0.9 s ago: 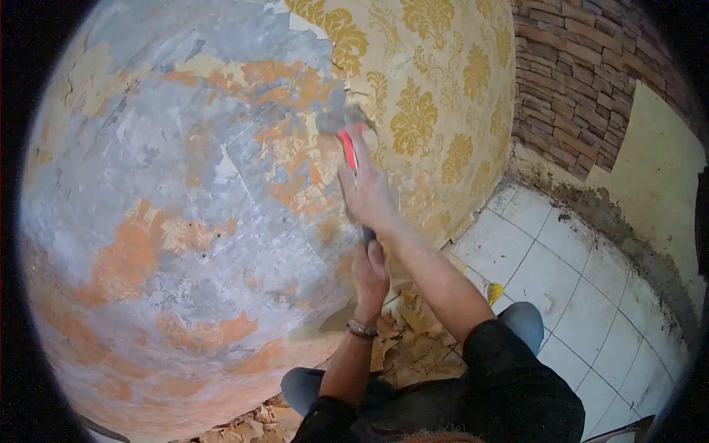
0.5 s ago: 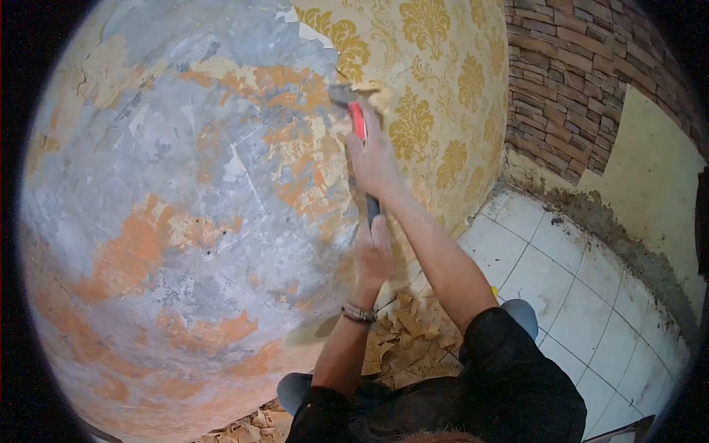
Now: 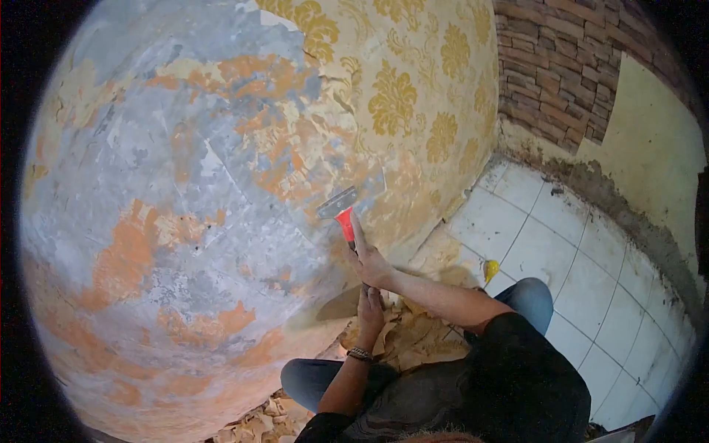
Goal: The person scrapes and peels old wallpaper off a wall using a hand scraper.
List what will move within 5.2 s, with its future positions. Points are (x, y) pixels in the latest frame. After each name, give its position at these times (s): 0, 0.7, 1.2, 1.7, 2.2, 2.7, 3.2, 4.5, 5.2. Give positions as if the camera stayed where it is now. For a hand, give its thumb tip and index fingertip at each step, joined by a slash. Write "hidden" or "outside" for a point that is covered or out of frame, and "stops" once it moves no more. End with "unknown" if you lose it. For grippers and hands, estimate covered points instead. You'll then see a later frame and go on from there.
hand scraper with red, grey and yellow handle: (351, 239) (420, 277) (423, 262) (388, 261) (384, 254) (367, 255) (384, 256) (383, 241) (393, 243)
left hand: (373, 284)/(377, 283) (325, 219)/(322, 191) (348, 244)/(360, 226) (343, 274)/(356, 253) (345, 283)/(352, 257) (327, 300)/(330, 278) (307, 300)/(287, 283) (320, 286)/(296, 267) (329, 266)/(302, 244)
right hand: (347, 246)/(357, 213) (417, 272)/(415, 282) (423, 264)/(419, 276) (391, 264)/(390, 276) (385, 257)/(384, 264) (370, 255)/(371, 249) (372, 267)/(378, 259) (377, 245)/(383, 240) (382, 248)/(392, 243)

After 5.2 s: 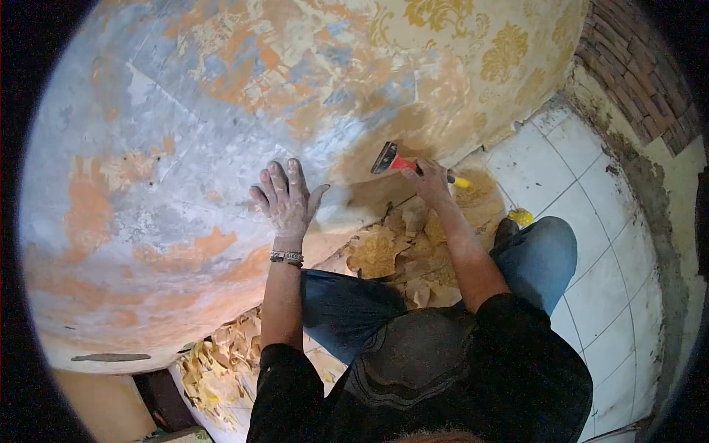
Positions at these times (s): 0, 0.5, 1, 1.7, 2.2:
hand scraper with red, grey and yellow handle: (415, 167) (381, 182) (408, 166) (430, 140) (395, 129)
left hand: (326, 186)/(293, 160) (313, 185)/(288, 162) (326, 174)/(304, 151) (352, 167)/(353, 137) (400, 229)/(388, 192)
right hand: (399, 171)/(414, 166) (359, 192)/(375, 178) (406, 169)/(408, 171) (427, 122)/(426, 130) (389, 113)/(420, 78)

